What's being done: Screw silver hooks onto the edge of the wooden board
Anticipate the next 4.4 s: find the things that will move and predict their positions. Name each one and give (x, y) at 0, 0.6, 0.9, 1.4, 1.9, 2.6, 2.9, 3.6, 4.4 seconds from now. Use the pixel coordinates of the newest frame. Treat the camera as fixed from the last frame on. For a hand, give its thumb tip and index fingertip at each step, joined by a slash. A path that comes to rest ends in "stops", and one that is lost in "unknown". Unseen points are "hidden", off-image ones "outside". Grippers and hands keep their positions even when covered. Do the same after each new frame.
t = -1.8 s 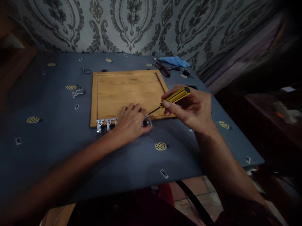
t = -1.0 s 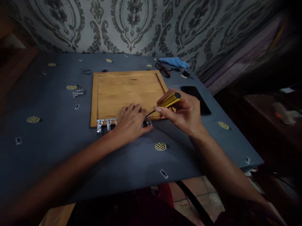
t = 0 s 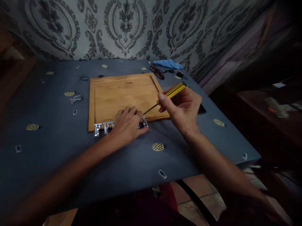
yellow and black screwdriver: (166, 98) (159, 103) (159, 104) (155, 100) (151, 100) (151, 98) (148, 98) stops
left hand: (147, 127)/(140, 119) (147, 127)/(140, 119) (146, 127)/(140, 119) (145, 112)/(145, 101) (156, 93)/(163, 96) (162, 95)/(159, 96) (158, 98)/(157, 100) (160, 97)/(149, 97) (157, 98)/(149, 95)
right hand: (155, 95)/(162, 97) (146, 105)/(155, 105) (148, 110)/(152, 105) (146, 113)/(146, 105) (146, 112)/(145, 108) (147, 114)/(140, 109) (150, 121)/(139, 108) (147, 129)/(138, 104) (159, 104)/(153, 102)

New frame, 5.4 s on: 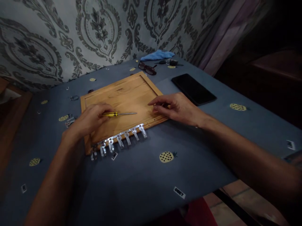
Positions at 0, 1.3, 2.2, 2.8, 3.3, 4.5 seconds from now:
yellow and black screwdriver: (117, 114) (111, 117) stops
silver metal hook: (70, 121) (70, 121) (70, 121) (67, 123) (48, 111) (160, 133)
left hand: (110, 116)/(113, 115) (59, 103)/(56, 100) (72, 112)/(71, 108) (68, 114)/(69, 109) (64, 108)/(64, 114) (143, 129)/(147, 133)
right hand: (153, 107)/(148, 107) (155, 100)/(152, 98) (153, 103)/(150, 99) (154, 102)/(150, 98) (150, 103)/(146, 96) (163, 148)/(162, 148)

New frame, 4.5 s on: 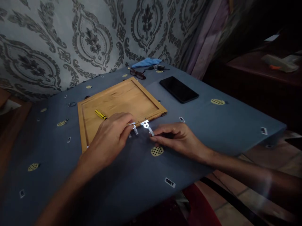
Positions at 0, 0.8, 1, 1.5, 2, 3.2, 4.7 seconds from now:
left hand: (132, 125)/(135, 128) (144, 134)/(139, 125) (144, 133)/(140, 124) (145, 131)/(140, 125) stops
right hand: (150, 139)/(151, 141) (143, 130)/(147, 136) (144, 129)/(146, 135) (144, 129)/(147, 134) (145, 128)/(146, 134) (153, 128)/(142, 126) (152, 127)/(146, 123)

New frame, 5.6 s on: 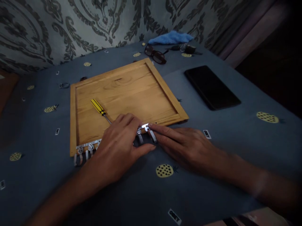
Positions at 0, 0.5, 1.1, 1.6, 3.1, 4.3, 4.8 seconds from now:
left hand: (150, 144)/(144, 132) (154, 141)/(148, 130) (153, 139)/(148, 130) (153, 139)/(148, 128) (38, 109)/(43, 106) (143, 144)/(135, 133) (143, 144)/(135, 132)
right hand: (163, 142)/(153, 136) (163, 141)/(151, 135) (164, 140)/(156, 136) (161, 141)/(152, 134) (160, 138)/(148, 135) stops

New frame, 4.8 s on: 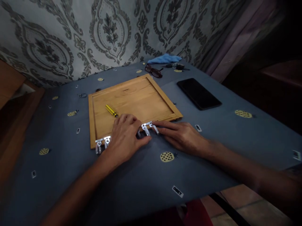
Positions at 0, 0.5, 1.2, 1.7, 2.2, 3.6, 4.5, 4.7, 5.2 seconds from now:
left hand: (149, 136)/(142, 128) (151, 137)/(141, 127) (150, 136)/(144, 128) (151, 137)/(144, 128) (151, 138)/(141, 126) (77, 114)/(74, 110) (78, 117)/(81, 120) (83, 118)/(81, 116) (79, 120)/(83, 121)

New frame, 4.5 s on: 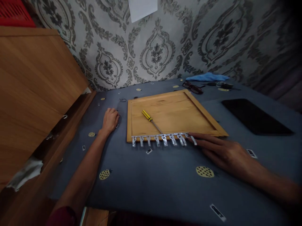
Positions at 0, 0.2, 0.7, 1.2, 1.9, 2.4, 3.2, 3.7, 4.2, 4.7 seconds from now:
small screw: hidden hidden hidden hidden (190, 128) (193, 132) stops
left hand: (119, 115)/(119, 118) (121, 117)/(120, 116) (119, 118)/(121, 119) (120, 116)/(120, 116) (190, 127)/(191, 129) (193, 132)/(191, 133) stops
right hand: (202, 145)/(189, 143) (201, 146)/(186, 143) (201, 146)/(187, 141) (203, 146)/(190, 143) (206, 145)/(193, 140) (209, 144)/(193, 141) stops

